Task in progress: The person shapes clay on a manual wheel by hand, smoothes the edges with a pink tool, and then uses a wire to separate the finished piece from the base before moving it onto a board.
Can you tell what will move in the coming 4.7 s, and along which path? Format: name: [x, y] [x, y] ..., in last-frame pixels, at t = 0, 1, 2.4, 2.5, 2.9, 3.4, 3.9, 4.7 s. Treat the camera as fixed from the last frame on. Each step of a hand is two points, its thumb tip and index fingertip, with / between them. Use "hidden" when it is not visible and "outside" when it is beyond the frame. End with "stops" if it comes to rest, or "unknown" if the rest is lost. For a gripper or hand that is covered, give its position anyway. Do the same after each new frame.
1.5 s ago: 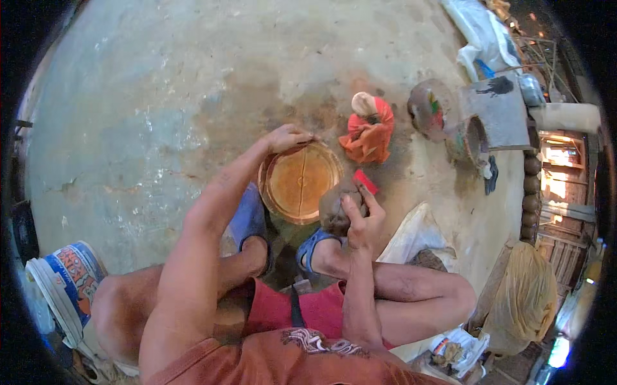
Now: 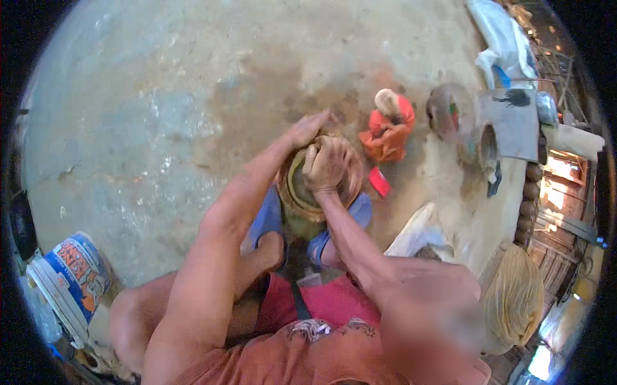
lump of gray clay: [314, 177] [319, 176] [325, 174] [327, 175] [321, 177] [319, 175] [316, 180] [312, 179]
left hand: [328, 112]/[334, 123] [333, 119]/[337, 129] [321, 112]/[323, 125] [324, 111]/[325, 123] [320, 116]/[321, 126] [326, 116]/[324, 125] [328, 117]/[328, 124] [319, 107]/[327, 120]
right hand: [311, 147]/[321, 138] [347, 132]/[359, 126] [333, 151]/[313, 172] [305, 159]/[298, 178] [322, 166]/[316, 176] [337, 159]/[335, 164] [325, 141]/[356, 125] [330, 111]/[352, 97]

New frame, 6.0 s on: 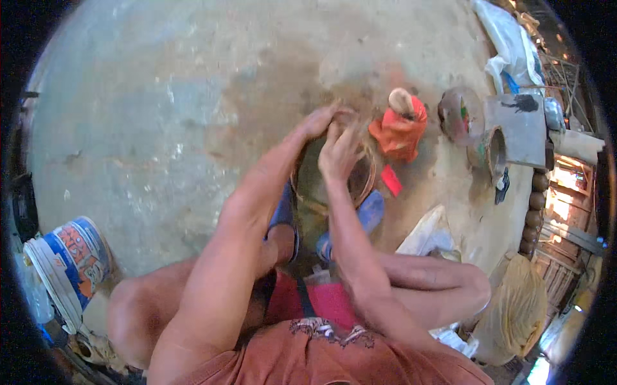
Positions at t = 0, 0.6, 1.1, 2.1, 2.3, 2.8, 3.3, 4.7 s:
left hand: [340, 99]/[354, 113] [345, 107]/[354, 121] [343, 110]/[350, 122] [347, 121]/[347, 127] [342, 119]/[342, 126] [343, 119]/[341, 126] [341, 119]/[340, 124] [312, 117]/[322, 115]
right hand: [333, 127]/[355, 119] [337, 152]/[363, 140] [333, 152]/[349, 135] [349, 156]/[370, 157] [345, 152]/[367, 157] [349, 156]/[369, 165] [351, 162]/[367, 174] [323, 145]/[335, 124]

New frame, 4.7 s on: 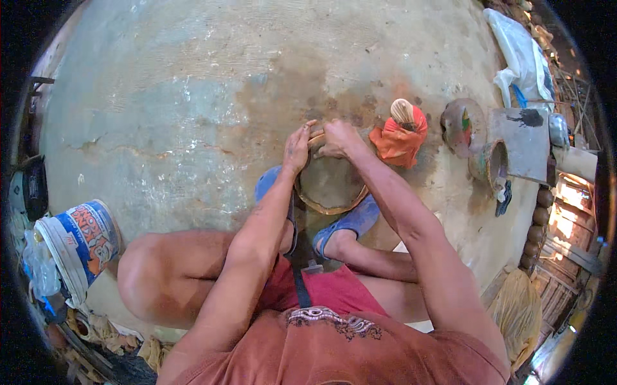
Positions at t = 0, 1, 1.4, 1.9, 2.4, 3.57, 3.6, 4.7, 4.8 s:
left hand: [307, 122]/[317, 120] [295, 129]/[306, 125] [296, 170]/[291, 159] [310, 198]/[292, 166] [309, 194]/[291, 160] [299, 201]/[289, 161] [299, 200]/[290, 160] [302, 200]/[289, 157] [306, 195]/[294, 157]
right hand: [317, 148]/[330, 128] [316, 160]/[347, 135] [319, 170]/[308, 144] [312, 170]/[304, 154] [310, 158]/[301, 148] [306, 185]/[357, 177] [306, 184]/[357, 177] [319, 194]/[367, 172] [325, 197]/[373, 176]

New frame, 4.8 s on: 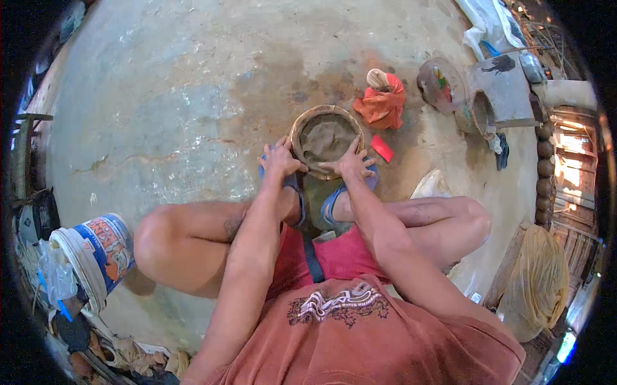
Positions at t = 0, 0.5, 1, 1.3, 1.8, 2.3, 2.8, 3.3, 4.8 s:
left hand: [304, 167]/[286, 136] [329, 101]/[326, 108] [333, 98]/[332, 108] [331, 94]/[330, 105] [328, 95]/[326, 106] [333, 92]/[333, 103] [332, 94]/[331, 105] [335, 96]/[334, 107] [326, 100]/[324, 109]
right hand: [322, 166]/[363, 139] [322, 171]/[361, 145] [324, 173]/[363, 145] [329, 167]/[367, 134] [336, 166]/[358, 126] [344, 157]/[353, 113] [347, 146]/[351, 121] [349, 126]/[352, 120] [341, 146]/[354, 153]

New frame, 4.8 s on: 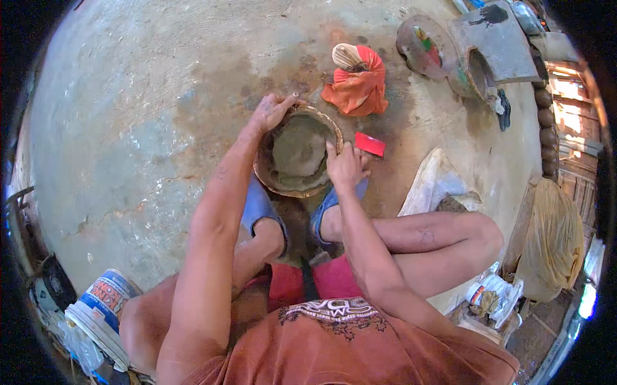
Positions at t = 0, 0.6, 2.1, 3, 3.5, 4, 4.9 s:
left hand: [294, 98]/[297, 107] [292, 98]/[292, 101] [291, 138]/[300, 101] [281, 149]/[253, 129] [275, 153]/[251, 126] [281, 164]/[247, 134] [289, 166]/[244, 128]
right hand: [324, 147]/[341, 150] [326, 141]/[345, 143] [294, 127]/[323, 104] [287, 137]/[301, 96] [276, 139]/[293, 98] [288, 158]/[289, 98] [304, 164]/[323, 103]

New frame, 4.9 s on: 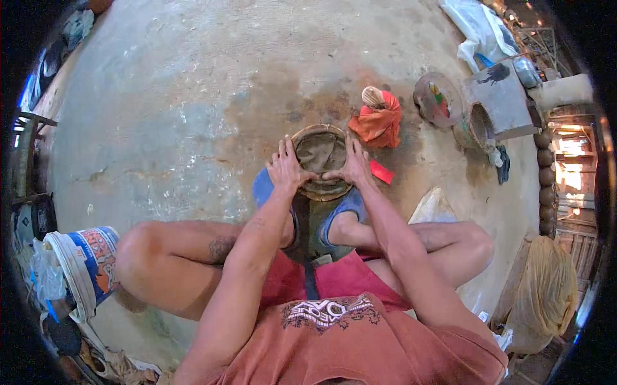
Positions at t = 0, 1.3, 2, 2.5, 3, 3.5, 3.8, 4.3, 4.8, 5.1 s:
left hand: [312, 177]/[285, 136] [312, 181]/[284, 136] [308, 179]/[281, 137] [313, 158]/[301, 127] [324, 160]/[312, 128] [326, 169]/[316, 133] [319, 162]/[295, 128] [324, 164]/[307, 131] [323, 167]/[303, 130] [317, 179]/[289, 146]
right hand: [326, 178]/[351, 133] [337, 155]/[357, 151] [328, 139]/[348, 137] [322, 148]/[330, 128] [319, 148]/[321, 126] [320, 157]/[319, 135] [333, 143]/[343, 124] [334, 145]/[342, 123] [333, 157]/[340, 133] [334, 165]/[345, 141]

